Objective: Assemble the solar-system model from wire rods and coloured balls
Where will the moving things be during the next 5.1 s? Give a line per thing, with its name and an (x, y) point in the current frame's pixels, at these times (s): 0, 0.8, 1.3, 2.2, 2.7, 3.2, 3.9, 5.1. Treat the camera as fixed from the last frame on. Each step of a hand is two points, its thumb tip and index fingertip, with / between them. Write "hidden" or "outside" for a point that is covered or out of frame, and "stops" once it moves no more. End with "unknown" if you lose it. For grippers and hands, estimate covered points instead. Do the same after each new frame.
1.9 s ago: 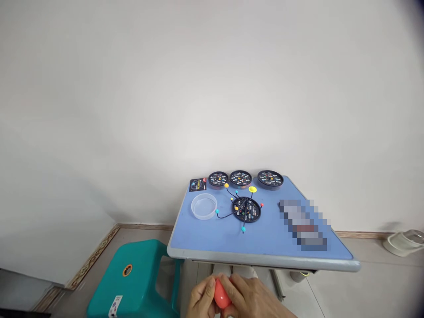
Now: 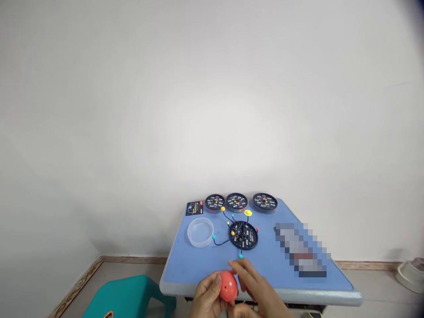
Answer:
red plastic sun ball: (228, 286) (252, 265) (244, 262) (245, 277) (246, 275) (244, 273) (244, 269) (249, 216)
left hand: (220, 271)/(232, 273) (238, 255)/(253, 257) (247, 272)/(241, 245) (247, 289)/(241, 257) (254, 293)/(242, 259) (247, 283)/(242, 258) (245, 274)/(246, 267) unknown
right hand: (235, 311)/(227, 264) (254, 268)/(246, 251) (248, 263)/(238, 247) (244, 255)/(247, 280) (249, 267)/(238, 271) (250, 276)/(234, 262) (250, 285)/(240, 254) (244, 210)/(247, 218)

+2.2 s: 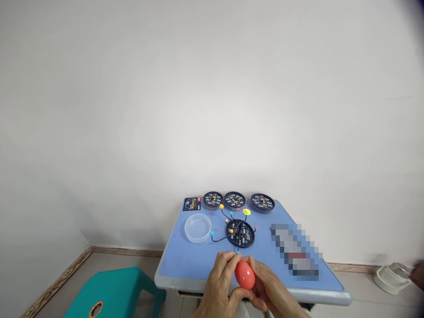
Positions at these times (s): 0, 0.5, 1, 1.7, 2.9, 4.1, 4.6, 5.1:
red plastic sun ball: (245, 275) (246, 273) (244, 270) (244, 267) (249, 215) (247, 216) stops
left hand: (245, 286)/(242, 254) (252, 290)/(242, 257) (247, 280)/(243, 256) (246, 271)/(246, 265) unknown
right hand: (246, 253)/(246, 277) (250, 265)/(237, 268) (251, 274)/(234, 259) (249, 282)/(239, 251) (244, 209)/(247, 217) (242, 213)/(245, 216) stops

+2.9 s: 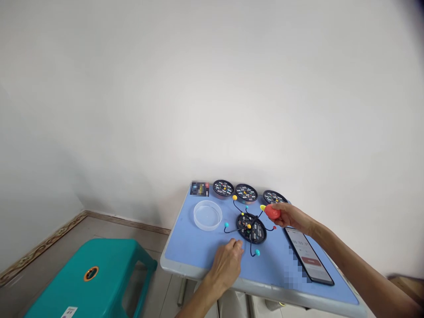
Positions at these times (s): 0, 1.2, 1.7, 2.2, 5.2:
right hand: (269, 205)/(269, 214) (264, 208)/(264, 212) (267, 211)/(264, 211) (264, 212)/(262, 212) unknown

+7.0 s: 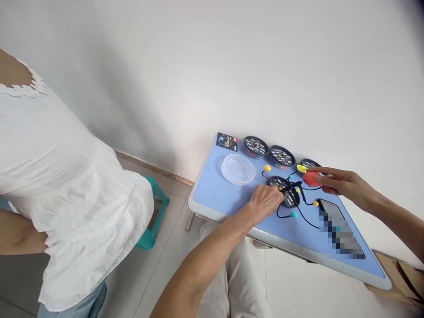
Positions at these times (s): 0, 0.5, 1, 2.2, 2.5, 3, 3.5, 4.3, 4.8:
solar-system model with black base, wire rods and planets: (284, 192) (283, 193) (284, 193) (285, 192) (286, 191) (293, 191) (299, 192) stops
left hand: (275, 196)/(275, 201) (275, 197)/(275, 202) (275, 198)/(275, 202) (273, 196)/(274, 200) (274, 196)/(271, 200) (275, 196)/(278, 193) (281, 180)/(288, 175) (303, 182)/(297, 176) (302, 181)/(300, 178)

